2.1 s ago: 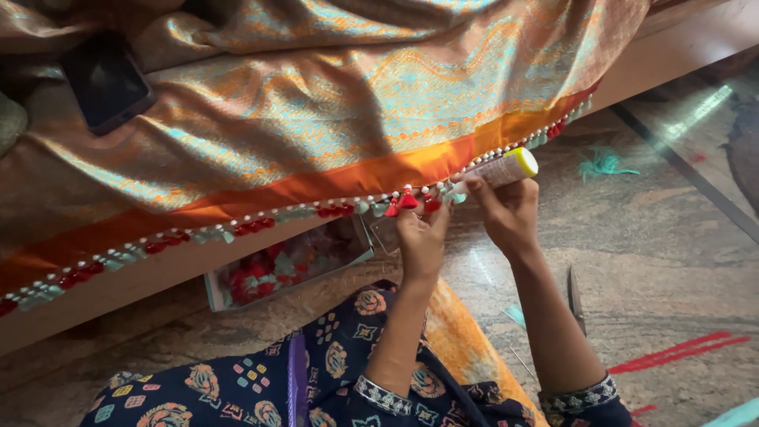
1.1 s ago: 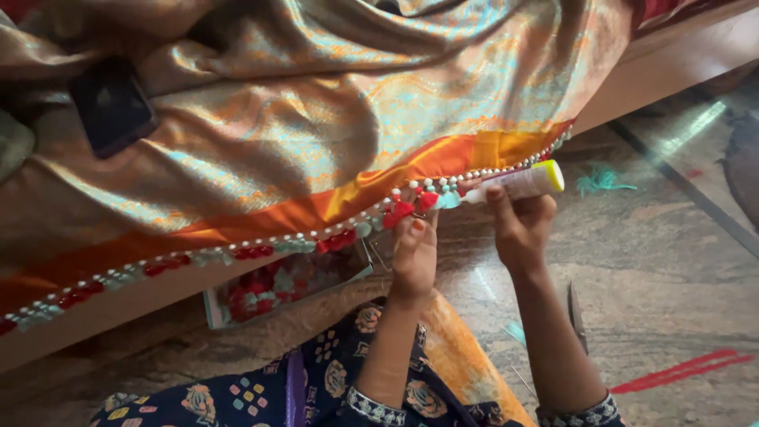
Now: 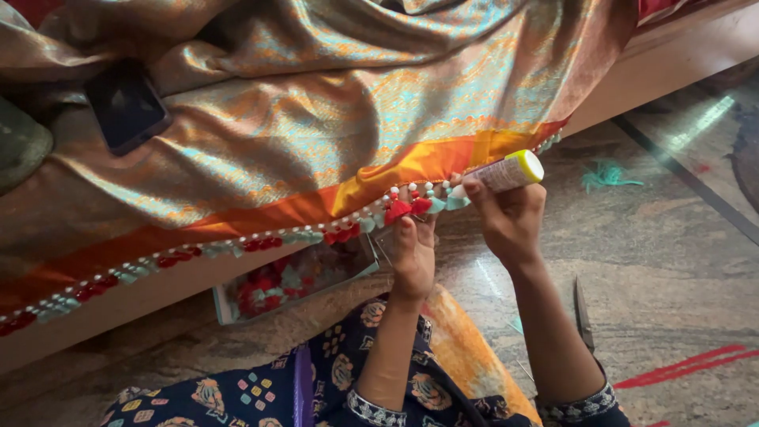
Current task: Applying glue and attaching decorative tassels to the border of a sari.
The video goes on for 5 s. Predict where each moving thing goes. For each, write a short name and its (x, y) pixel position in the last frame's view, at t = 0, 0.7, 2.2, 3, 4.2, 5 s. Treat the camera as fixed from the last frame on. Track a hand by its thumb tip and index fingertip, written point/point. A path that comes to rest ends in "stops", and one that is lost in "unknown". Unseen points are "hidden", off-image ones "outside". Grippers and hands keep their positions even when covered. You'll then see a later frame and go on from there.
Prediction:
white glue bottle with yellow base: (504, 173) (503, 173) (525, 161) (408, 83) (380, 107) (515, 159)
orange and gold sari with tassels: (332, 136) (323, 136) (307, 117) (212, 88) (211, 95) (286, 152)
left hand: (405, 221)/(408, 182) (397, 219)/(401, 180) (337, 167)/(348, 131) (258, 85)/(283, 52) (259, 100)/(272, 70) (382, 221)/(361, 193)
right hand: (471, 180)/(466, 174) (471, 176)/(466, 174) (493, 161)/(493, 152) (382, 89)/(376, 91) (350, 118)/(353, 118) (498, 161)/(485, 152)

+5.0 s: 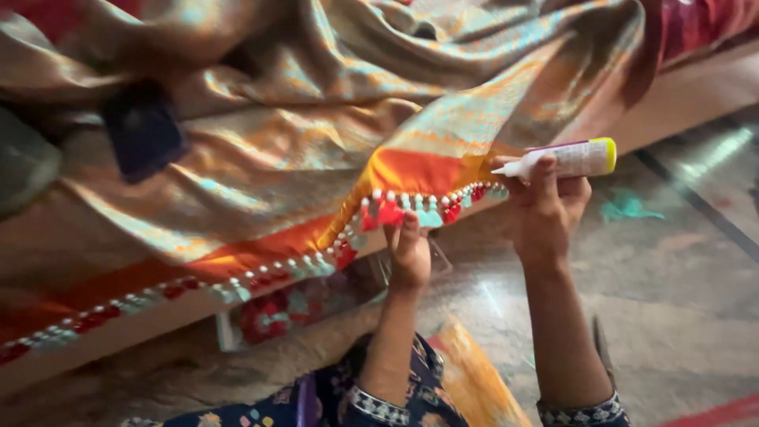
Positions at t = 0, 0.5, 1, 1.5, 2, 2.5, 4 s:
white glue bottle with yellow base: (565, 160) (590, 223) (529, 220) (501, 193) (494, 193) (530, 201) (527, 197)
left hand: (421, 219)/(401, 191) (425, 214)/(430, 205) (441, 213)/(433, 202) (452, 216)/(444, 205) (451, 217)/(446, 207) (456, 224)/(450, 211) (468, 221)/(466, 214)
right hand: (549, 161)/(532, 154) (579, 220)/(568, 219) (520, 218)/(508, 215) (482, 192)/(477, 191) (472, 194)/(468, 192) (512, 197)/(507, 195) (504, 193)/(501, 194)

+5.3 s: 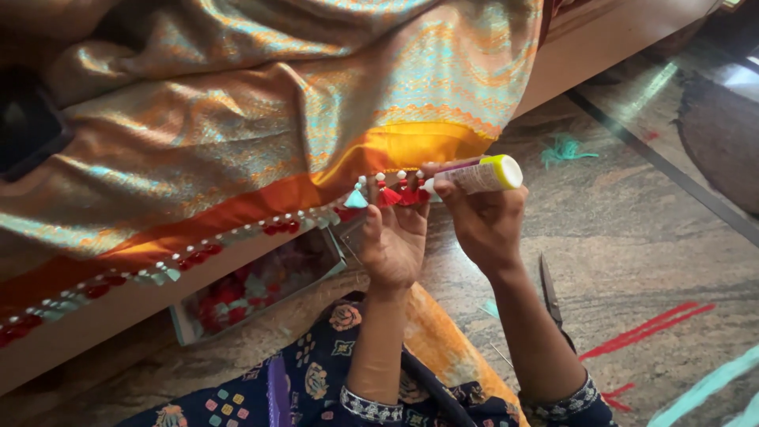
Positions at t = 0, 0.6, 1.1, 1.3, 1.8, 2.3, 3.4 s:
white glue bottle with yellow base: (480, 176) (507, 178) (510, 184) (530, 185) (521, 188) (533, 187) (410, 121)
orange and gold sari with tassels: (267, 130) (274, 130) (278, 126) (280, 128) (284, 130) (285, 129) (197, 129)
left hand: (367, 213)/(377, 172) (363, 209)/(384, 167) (375, 210)/(398, 172) (374, 209)/(395, 174) (379, 213)/(402, 178) (382, 211)/(399, 170) (228, 30)/(259, 49)
right hand: (442, 181)/(443, 169) (476, 178)/(472, 166) (473, 183)/(478, 172) (499, 182)/(501, 173) (489, 187)/(490, 180) (499, 187)/(500, 180) (385, 132)/(381, 122)

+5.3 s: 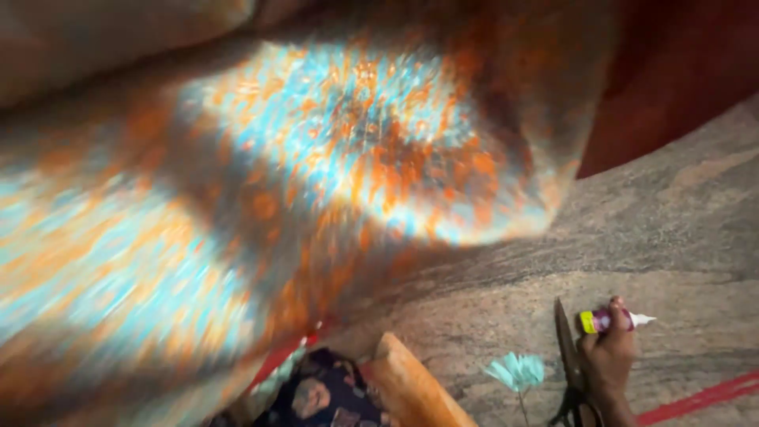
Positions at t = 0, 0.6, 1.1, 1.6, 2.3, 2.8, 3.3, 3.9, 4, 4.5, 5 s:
white glue bottle with yellow base: (610, 320) (581, 238) (582, 198) (588, 198) (703, 319) outside (691, 389) (683, 392) (686, 394) (695, 420) (744, 410)
orange and gold sari with tassels: (273, 190) (273, 190) (273, 190) (276, 159) (297, 172) (316, 168) (316, 159) (320, 171) (318, 171) (315, 170) (325, 176)
right hand: (595, 325)/(615, 302) (569, 245)/(587, 220) (559, 203)/(586, 188) (558, 205)/(583, 185) (679, 304)/(675, 281) (699, 424)/(697, 384) (652, 380)/(650, 363) (643, 379)/(644, 362) (646, 381)/(646, 363) (623, 396)/(647, 399) (675, 376)/(698, 391)

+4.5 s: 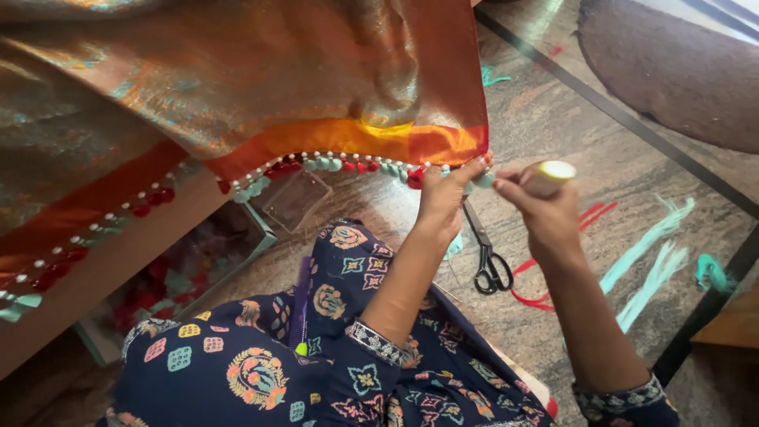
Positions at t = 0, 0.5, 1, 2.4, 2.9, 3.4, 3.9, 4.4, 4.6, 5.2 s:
white glue bottle with yellow base: (548, 179) (579, 165) (589, 160) (552, 165) (554, 164) (540, 164) (533, 163) (547, 187) (545, 182) (532, 195)
orange and gold sari with tassels: (219, 89) (231, 92) (233, 83) (235, 84) (229, 86) (238, 89) stops
left hand: (482, 160)/(477, 146) (455, 160)/(476, 148) (472, 156)/(498, 150) (471, 154)/(493, 152) (454, 150)/(482, 140) (467, 158)/(473, 155) (469, 155)/(482, 149) (470, 160)/(484, 149) (472, 160)/(485, 152) (474, 163)/(489, 161)
right hand: (503, 184)/(517, 179) (536, 162)/(552, 167) (583, 160)/(605, 159) (531, 164)/(540, 157) (532, 162)/(538, 155) (513, 164)/(521, 158) (507, 165)/(516, 159) (514, 189)/(518, 189) (504, 187)/(515, 188) (499, 194)/(514, 195)

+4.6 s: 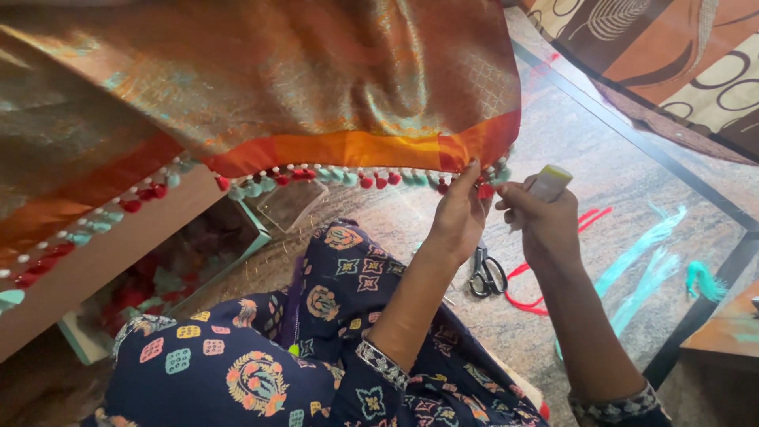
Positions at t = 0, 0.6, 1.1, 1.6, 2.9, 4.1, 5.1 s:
white glue bottle with yellow base: (546, 186) (533, 198) (602, 192) (567, 188) (539, 170) (531, 164) (540, 162)
orange and gold sari with tassels: (237, 89) (236, 87) (249, 95) (249, 89) (245, 84) (253, 81) (260, 79)
left hand: (472, 163)/(486, 155) (474, 166)/(490, 164) (402, 177)/(420, 168) (416, 167)/(441, 163) (426, 156)/(469, 151) (432, 154)/(461, 157) (429, 156)/(463, 152)
right hand: (505, 190)/(516, 192) (500, 197)/(514, 199) (559, 189)/(575, 198) (531, 182)/(543, 186) (523, 171)/(540, 156) (511, 166)/(526, 155) (524, 162)/(539, 155)

